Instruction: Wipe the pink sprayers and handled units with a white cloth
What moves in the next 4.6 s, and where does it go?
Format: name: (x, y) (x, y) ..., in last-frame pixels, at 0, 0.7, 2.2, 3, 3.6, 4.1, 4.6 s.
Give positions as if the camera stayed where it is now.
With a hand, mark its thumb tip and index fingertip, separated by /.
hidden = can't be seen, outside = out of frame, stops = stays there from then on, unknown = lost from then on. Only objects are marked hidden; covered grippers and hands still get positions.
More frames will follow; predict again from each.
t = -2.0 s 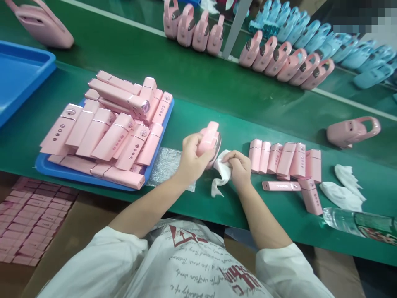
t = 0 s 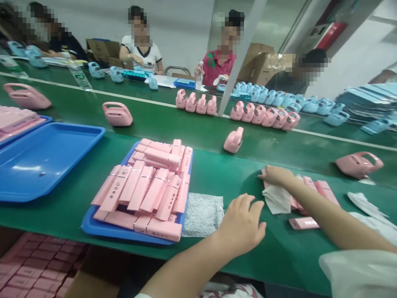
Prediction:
white cloth: (277, 199) (245, 150) (261, 189) (252, 190) (265, 184) (273, 185) (260, 190)
pink rectangular sprayer: (265, 175) hidden (313, 165) stops
pink rectangular sprayer: hidden hidden (246, 195) (246, 204) (249, 199) (248, 197) (244, 207)
left hand: (264, 225)/(263, 204) (270, 233)/(263, 218) (249, 184)/(251, 199) (232, 177)/(251, 195) (239, 178)/(258, 199) (250, 187)/(261, 195) (242, 191)/(251, 207)
right hand: (257, 175)/(264, 173) (242, 126)/(251, 132) (261, 172)/(255, 170) (257, 209)/(250, 201) (273, 179)/(267, 183) (283, 180)/(274, 182) (267, 209)/(257, 203)

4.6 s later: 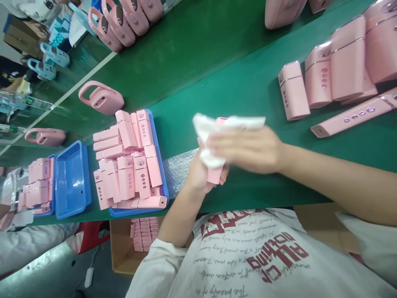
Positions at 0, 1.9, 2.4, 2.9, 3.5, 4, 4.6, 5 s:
white cloth: (214, 135) hidden hidden (236, 118) (218, 170) (242, 137) (247, 124) (176, 128)
pink rectangular sprayer: (216, 157) hidden hidden (227, 106) (201, 160) (190, 171) (198, 161) (208, 160)
left hand: (208, 139)/(225, 153) (186, 154)/(230, 145) (180, 156)/(222, 151) (196, 140)/(213, 138) (186, 145)/(199, 141) (167, 174)/(200, 133) (171, 145)/(208, 136) (188, 136)/(212, 150)

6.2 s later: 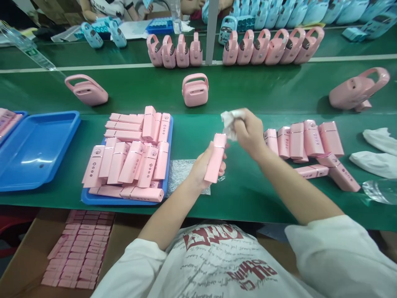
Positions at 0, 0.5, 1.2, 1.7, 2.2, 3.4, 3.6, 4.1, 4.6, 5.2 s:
white cloth: (231, 123) (225, 122) (216, 122) (258, 163) (274, 147) (228, 143) (223, 154) (228, 142) (239, 142) (250, 145)
pink handled unit: (195, 91) (197, 93) (191, 135) (191, 135) (200, 139) (212, 154) (213, 146) (215, 154) (219, 153) (226, 166)
pink rectangular sprayer: (215, 158) (200, 152) (205, 158) (234, 160) (251, 147) stops
left hand: (214, 140)/(228, 148) (196, 135)/(216, 135) (208, 147)/(219, 145) (224, 156)/(222, 145) (194, 138)/(197, 134) (200, 133)/(210, 142) (200, 134)/(211, 141) (194, 133)/(212, 142) (210, 139)/(208, 142) (198, 142)/(208, 148)
right hand: (236, 117)/(224, 118) (200, 85)/(199, 82) (205, 110)/(200, 110) (237, 148)/(240, 150) (261, 130)/(262, 125) (220, 162)/(211, 148) (215, 167)/(209, 151) (227, 156)/(222, 136) (245, 146)/(234, 136) (249, 155)/(225, 146)

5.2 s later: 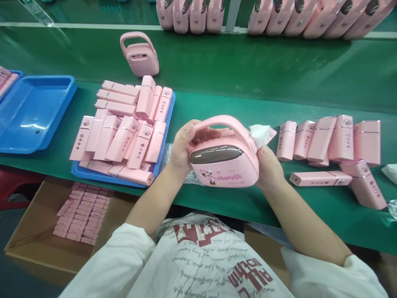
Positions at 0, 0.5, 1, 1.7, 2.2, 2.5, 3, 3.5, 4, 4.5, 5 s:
white cloth: (260, 135) (251, 125) (226, 162) (238, 146) (256, 154) (248, 128) (321, 67) (279, 41) (245, 147) (232, 59) (199, 45)
pink handled unit: (223, 157) (217, 135) (208, 134) (209, 125) (230, 127) hidden (248, 89) (257, 51) hidden hidden hidden
pink handled unit: (141, 58) (141, 58) (141, 58) (141, 58) (141, 58) (141, 58) (141, 58) (141, 58) (141, 58) (141, 58) (170, 48)
pink rectangular sprayer: (271, 134) (271, 134) (271, 134) (271, 134) (271, 134) (271, 134) (271, 134) (271, 134) (251, 130) (255, 96) (261, 52)
left hand: (192, 122)/(207, 132) (200, 118)/(205, 120) (209, 121)/(221, 114) (193, 125)/(202, 119) (209, 129)/(223, 130) (217, 134)/(231, 126) (226, 146)/(227, 131) (229, 158)/(235, 147) (238, 173)/(246, 163) (234, 172)/(240, 161) (216, 151)/(217, 129)
right hand: (257, 148)/(228, 134) (253, 136)/(238, 123) (251, 129)/(229, 130) (241, 148)/(236, 137) (227, 175)/(220, 161) (255, 141)/(244, 121) (278, 86)/(292, 82) (274, 46)/(282, 48) (236, 148)/(241, 137) (225, 51)/(234, 35) (199, 53)/(206, 55)

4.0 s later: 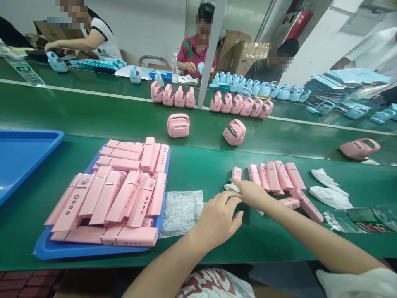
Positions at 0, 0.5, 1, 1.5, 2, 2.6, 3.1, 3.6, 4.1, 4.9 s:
white cloth: (233, 188) (211, 129) (192, 123) (225, 182) (218, 177) (220, 195) (224, 177) (232, 184) stops
pink handled unit: (179, 126) (179, 126) (191, 135) (220, 192) (218, 201) (220, 186) (223, 183) (225, 195) (222, 195) (226, 193)
pink rectangular sprayer: (236, 176) (234, 156) (232, 134) stops
left hand: (240, 213)/(242, 203) (236, 213)/(237, 202) (221, 196)/(218, 179) (225, 200)/(210, 169) (209, 184)/(210, 172) (216, 183)/(217, 173) (223, 186)/(221, 173) (231, 203)/(234, 185) (226, 209)/(225, 177) (222, 215)/(212, 176)
right hand: (227, 190)/(227, 180) (206, 125)/(210, 117) (192, 127)/(197, 128) (218, 185)/(215, 182) (221, 186)/(214, 177) (219, 200)/(208, 189) (224, 183)/(215, 184) (228, 210)/(213, 185) (229, 207)/(214, 183) (228, 212)/(214, 182)

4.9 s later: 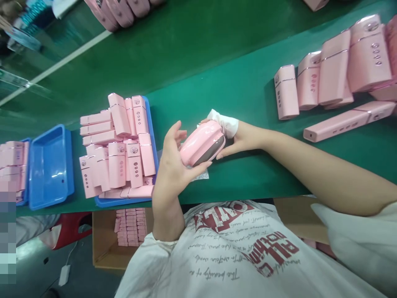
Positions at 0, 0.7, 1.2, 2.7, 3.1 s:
white cloth: (225, 123) (219, 141) (224, 138) (217, 156) (215, 156)
pink handled unit: (202, 144) (199, 164) (201, 155) (199, 171) (198, 171)
left hand: (212, 166)/(182, 124) (205, 188)/(188, 152) (202, 180)/(185, 141) (206, 192)/(181, 168) (207, 193)/(181, 170)
right hand: (219, 161)/(199, 127) (208, 178)/(194, 146) (205, 170)/(198, 141) (213, 188)/(191, 156) (213, 188)/(190, 157)

